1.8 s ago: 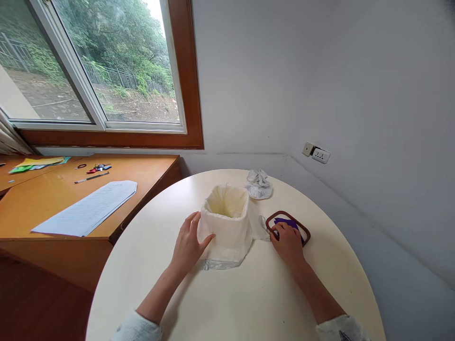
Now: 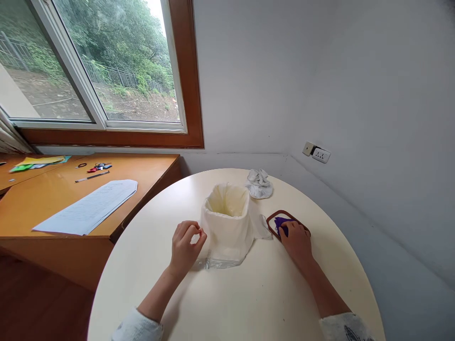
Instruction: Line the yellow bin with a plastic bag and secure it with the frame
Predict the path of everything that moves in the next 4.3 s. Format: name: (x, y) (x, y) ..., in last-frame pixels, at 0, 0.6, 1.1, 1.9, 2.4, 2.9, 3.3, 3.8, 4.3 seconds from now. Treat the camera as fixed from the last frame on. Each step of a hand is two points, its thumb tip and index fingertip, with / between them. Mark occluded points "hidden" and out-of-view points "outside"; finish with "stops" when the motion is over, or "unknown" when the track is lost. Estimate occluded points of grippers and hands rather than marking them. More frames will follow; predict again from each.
brown square bin frame: (288, 228) (288, 229) (291, 229) (295, 210) (249, 233) (243, 236) (239, 231) (234, 236) (236, 243)
purple cloth: (284, 225) (283, 226) (274, 226) (294, 216) (238, 252) (232, 256) (234, 254) (251, 244) (255, 237)
left hand: (200, 230)/(200, 237) (202, 230)/(201, 234) (203, 230)/(203, 233) (208, 235)/(210, 237) (216, 244)/(227, 235) (222, 245)/(221, 251) (212, 238)/(216, 242) (207, 236)/(212, 243) (213, 242)/(217, 250)
right hand: (283, 228)/(283, 227) (280, 228)/(282, 225) (277, 230)/(275, 225) (294, 223)/(293, 208) (249, 264)/(235, 257) (236, 271)/(224, 270) (236, 272)/(235, 270) (257, 249)/(260, 260) (265, 240)/(264, 228)

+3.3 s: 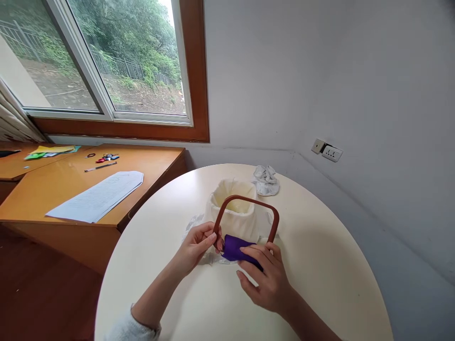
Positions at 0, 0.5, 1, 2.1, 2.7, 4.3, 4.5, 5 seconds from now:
brown square bin frame: (246, 228) (241, 232) (243, 240) (253, 265) (257, 276) (231, 207) (226, 202) (232, 205)
purple cloth: (240, 251) (258, 242) (263, 235) (266, 248) (255, 248) (299, 233) (299, 231) (298, 235)
left hand: (218, 233)/(222, 238) (212, 231)/(218, 238) (219, 238)/(223, 246) (233, 253)/(230, 262) (240, 258)/(249, 267) (211, 225)/(221, 228) (212, 223)/(220, 224) (214, 226)/(223, 226)
right hand: (241, 269)/(241, 267) (264, 247)/(267, 259) (273, 238)/(272, 226) (272, 244)/(268, 230) (266, 246)/(253, 238) (309, 227)/(305, 217) (303, 220)/(304, 213) (306, 222)/(308, 214)

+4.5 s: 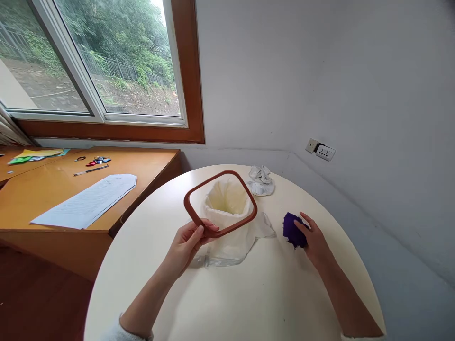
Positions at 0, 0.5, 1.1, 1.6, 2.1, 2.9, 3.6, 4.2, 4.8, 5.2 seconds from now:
brown square bin frame: (220, 204) (226, 207) (233, 193) (229, 190) (226, 196) (226, 197) (226, 195) (233, 238) (222, 187) (231, 186)
left hand: (205, 226)/(214, 226) (208, 228)/(217, 228) (211, 201)/(207, 183) (217, 205)/(217, 199) (216, 212)/(216, 209) (216, 212)/(217, 209) (217, 212)/(217, 209) (214, 192)/(215, 196) (198, 186)/(195, 194) (219, 211)/(216, 195)
right hand: (297, 220)/(299, 212) (301, 221)/(303, 213) (258, 200)/(260, 178) (244, 173)/(236, 175) (238, 183)/(230, 183) (238, 183)/(235, 184) (238, 180)/(235, 182) (229, 192)/(217, 200) (249, 186)/(241, 178) (248, 169)/(240, 173)

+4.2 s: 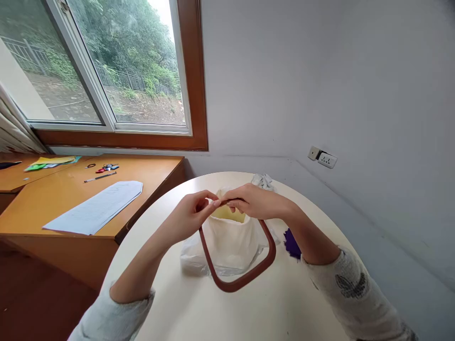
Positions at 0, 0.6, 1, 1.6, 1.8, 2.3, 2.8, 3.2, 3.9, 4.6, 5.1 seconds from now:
brown square bin frame: (237, 246) (226, 196) (234, 195) (229, 203) (230, 204) (229, 205) (231, 205) (234, 207) (260, 198) (291, 192) (292, 193)
yellow plastic bin: (231, 227) (231, 227) (231, 227) (231, 227) (231, 227) (231, 227) (231, 227) (235, 225) (260, 216) (286, 209) (288, 211)
white plastic bag: (230, 242) (230, 242) (230, 242) (230, 242) (230, 242) (230, 242) (230, 242) (234, 247) (259, 235) (283, 223) (284, 225)
left hand: (219, 202)/(219, 206) (203, 195)/(200, 203) (223, 220)/(220, 204) (228, 221)/(229, 220) (229, 221)/(229, 221) (225, 224)/(228, 223) (219, 225)/(221, 211) (219, 234)/(217, 217) (222, 256)/(228, 253) (222, 257)/(227, 259) (204, 256)/(209, 231)
right hand: (233, 202)/(221, 209) (252, 196)/(244, 187) (250, 179)/(243, 182) (236, 188)/(235, 192) (237, 188)/(234, 191) (237, 190)/(237, 192) (241, 185)/(238, 187) (234, 228)/(240, 233) (279, 192)/(271, 192) (301, 186)/(295, 187) (273, 224)/(264, 215)

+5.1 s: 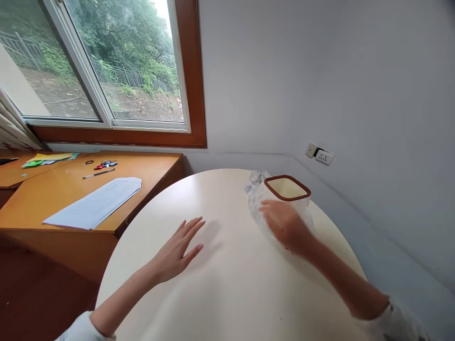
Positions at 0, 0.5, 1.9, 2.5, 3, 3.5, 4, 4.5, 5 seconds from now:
brown square bin frame: (287, 188) (287, 188) (282, 189) (226, 216) (223, 209) (293, 213) (293, 233) (300, 240) (300, 240)
yellow plastic bin: (284, 204) (284, 204) (278, 206) (228, 224) (227, 221) (216, 220) (213, 224) stops
white plastic bag: (279, 216) (279, 216) (269, 216) (216, 232) (216, 233) (222, 234) (219, 239) stops
right hand: (267, 216)/(259, 207) (237, 274)/(232, 248) (274, 198)/(277, 202) (226, 240)/(223, 239) (225, 236)/(221, 233) (288, 226)/(286, 225) (289, 239)/(287, 237) (257, 231)/(258, 227) (262, 219)/(262, 220)

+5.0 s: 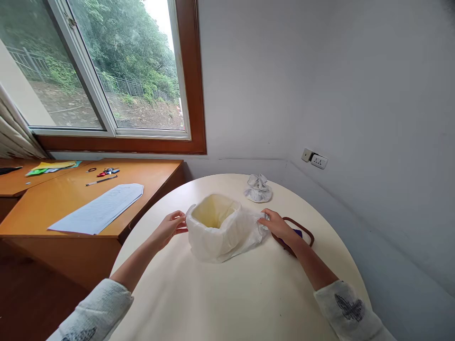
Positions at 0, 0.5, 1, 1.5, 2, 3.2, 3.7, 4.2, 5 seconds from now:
yellow plastic bin: (215, 225) (215, 225) (215, 225) (216, 243) (224, 225) (229, 216) (236, 212) (241, 211) (242, 210)
white plastic bag: (220, 238) (222, 237) (221, 236) (219, 257) (224, 222) (159, 181) hidden hidden (173, 213)
left hand: (191, 216)/(186, 221) (192, 215)/(190, 219) (198, 213)/(191, 202) (192, 220)/(184, 210) (209, 216)/(205, 219) (137, 179)/(117, 169) unknown
right hand: (260, 219)/(261, 220) (261, 213)/(256, 207) (263, 208)/(270, 206) (263, 282)/(262, 285) (241, 243)/(238, 251) (242, 214)/(242, 203) (247, 216)/(249, 210) (252, 216)/(254, 210) (268, 194)/(269, 183)

